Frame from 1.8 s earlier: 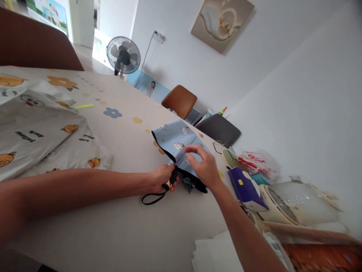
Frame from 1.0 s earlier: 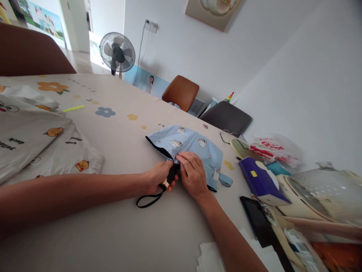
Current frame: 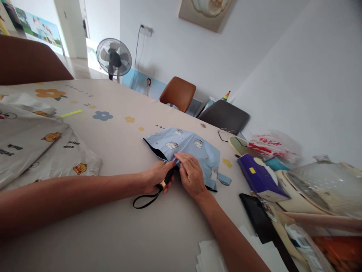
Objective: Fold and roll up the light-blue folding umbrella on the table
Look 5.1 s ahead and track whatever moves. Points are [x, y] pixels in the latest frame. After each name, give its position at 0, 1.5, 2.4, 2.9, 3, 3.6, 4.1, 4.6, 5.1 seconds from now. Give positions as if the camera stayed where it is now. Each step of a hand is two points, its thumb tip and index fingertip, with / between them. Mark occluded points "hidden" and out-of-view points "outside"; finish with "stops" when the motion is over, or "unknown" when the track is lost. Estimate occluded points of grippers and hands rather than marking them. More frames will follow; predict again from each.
light-blue folding umbrella: [183, 149] [177, 151] [175, 151] [184, 153] [183, 153] [182, 154] [182, 152] [174, 148] [174, 145]
left hand: [175, 160]/[175, 173] [176, 162]/[173, 170] [173, 162]/[173, 169] [174, 162]/[172, 171] [174, 162]/[172, 170] [173, 162]/[172, 170] [173, 162]/[171, 170] [171, 158]/[171, 166] [171, 161]/[172, 166]
right hand: [183, 165]/[173, 154] [167, 134]/[166, 141] [164, 129]/[163, 134] [215, 147]/[215, 152] [213, 149]/[214, 151] [207, 160]/[210, 166] [223, 155]/[223, 156] [183, 108]/[182, 105] [183, 166]/[186, 163]

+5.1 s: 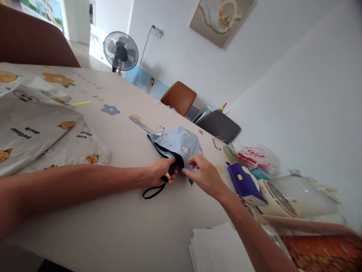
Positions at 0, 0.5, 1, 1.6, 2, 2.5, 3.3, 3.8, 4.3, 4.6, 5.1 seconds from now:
light-blue folding umbrella: [179, 147] [178, 146] [178, 147] [181, 148] [183, 149] [182, 149] [183, 149] [184, 147] [192, 138] [204, 151] [201, 152]
left hand: [175, 161]/[176, 166] [175, 160]/[176, 165] [176, 161]/[178, 166] [176, 162]/[179, 168] [184, 159]/[179, 170] [181, 161]/[176, 174] [180, 166]/[172, 175] [177, 153]/[179, 162] [185, 147]/[186, 161] [192, 163]/[189, 186] [189, 180]/[187, 178]
right hand: [186, 166]/[189, 164] [188, 168]/[187, 166] [179, 164]/[175, 159] [187, 168]/[179, 157] [189, 169]/[185, 154] [188, 169]/[180, 156] [184, 167]/[173, 159] [201, 157]/[195, 160] [204, 154]/[183, 162] [198, 154]/[184, 159] [187, 158]/[184, 159]

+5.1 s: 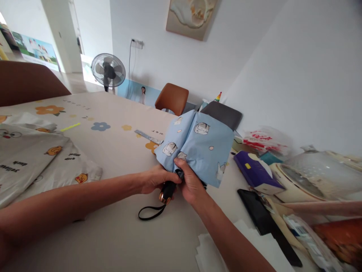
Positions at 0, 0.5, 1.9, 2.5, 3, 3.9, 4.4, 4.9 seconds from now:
light-blue folding umbrella: [189, 149] [180, 146] [174, 152] [178, 151] [187, 156] [187, 157] [183, 154] [168, 148]
left hand: [181, 181]/[180, 180] [181, 174]/[175, 181] [183, 176]/[175, 180] [183, 179]/[174, 184] [182, 188]/[175, 189] [181, 188]/[175, 189] [180, 188]/[174, 189] [176, 168]/[171, 172]
right hand: [176, 158]/[176, 160] [175, 160]/[172, 169] [158, 135]/[161, 140] [193, 123]/[187, 114] [198, 114]/[200, 122] [194, 125]/[193, 126] [179, 120]/[185, 124] [188, 118]/[189, 113]

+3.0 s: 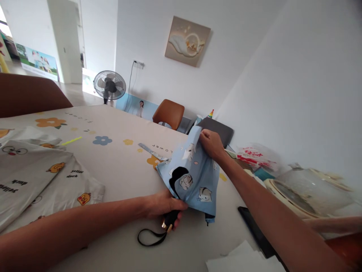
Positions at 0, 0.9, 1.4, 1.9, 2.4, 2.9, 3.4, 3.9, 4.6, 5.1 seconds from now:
light-blue folding umbrella: [191, 174] [190, 174] [187, 171] [171, 165] [167, 164] [172, 165] [176, 167] [178, 169] [173, 170] [172, 168]
left hand: [187, 208]/[180, 208] [186, 207]/[180, 208] [185, 208]/[179, 209] [179, 185]/[175, 190] [176, 183]/[173, 187] [177, 185]/[175, 188] [180, 188]/[176, 192] stops
right hand: [199, 134]/[201, 141] [195, 143]/[194, 144] [181, 138]/[187, 141] [190, 137]/[191, 132] [202, 167]/[201, 171] [207, 162]/[210, 166] [211, 148]/[201, 155] [204, 142]/[195, 146] [184, 153]/[183, 144] [192, 151]/[187, 143]

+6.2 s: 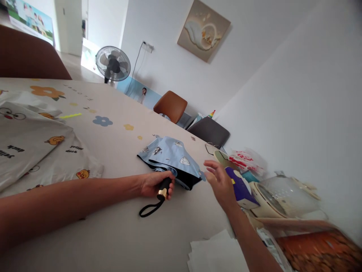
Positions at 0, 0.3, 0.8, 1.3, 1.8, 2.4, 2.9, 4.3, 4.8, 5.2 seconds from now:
light-blue folding umbrella: [171, 159] [170, 159] [169, 158] [169, 158] [170, 158] [169, 158] [169, 158] [172, 161] [185, 173] [198, 182]
left hand: [177, 179]/[172, 180] [177, 178]/[172, 180] [177, 176]/[173, 180] [176, 175]/[173, 180] [177, 175]/[173, 181] [175, 175]/[173, 181] [175, 176]/[173, 181] [175, 183]/[173, 185] [180, 194]/[178, 198] [177, 201]/[175, 200]
right hand: [206, 171]/[205, 163] [188, 175]/[185, 170] [182, 175]/[177, 167] [180, 177]/[181, 167] [189, 172]/[191, 162] [187, 170]/[184, 160] [191, 168]/[185, 159] [174, 181]/[165, 167] [174, 185]/[172, 182] [174, 192]/[172, 185]

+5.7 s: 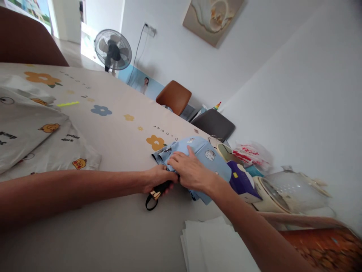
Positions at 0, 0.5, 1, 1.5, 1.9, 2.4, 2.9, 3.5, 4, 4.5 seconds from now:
light-blue folding umbrella: [191, 165] [182, 151] [191, 152] [186, 152] [184, 153] [185, 151] [183, 155] [180, 154] stops
left hand: [177, 181]/[173, 183] [176, 167]/[168, 168] [178, 169]/[171, 171] [179, 171]/[172, 173] [179, 173]/[171, 174] [178, 173]/[172, 174] [180, 175]/[172, 177] [179, 175]/[171, 177] stops
right hand: [178, 173]/[171, 168] [214, 140]/[214, 140] [224, 137]/[216, 137] [197, 147]/[186, 146] [186, 148]/[181, 146] [176, 151]/[171, 154] [187, 142]/[179, 135] [181, 162]/[177, 165] [181, 165]/[170, 160] [180, 166]/[168, 164]

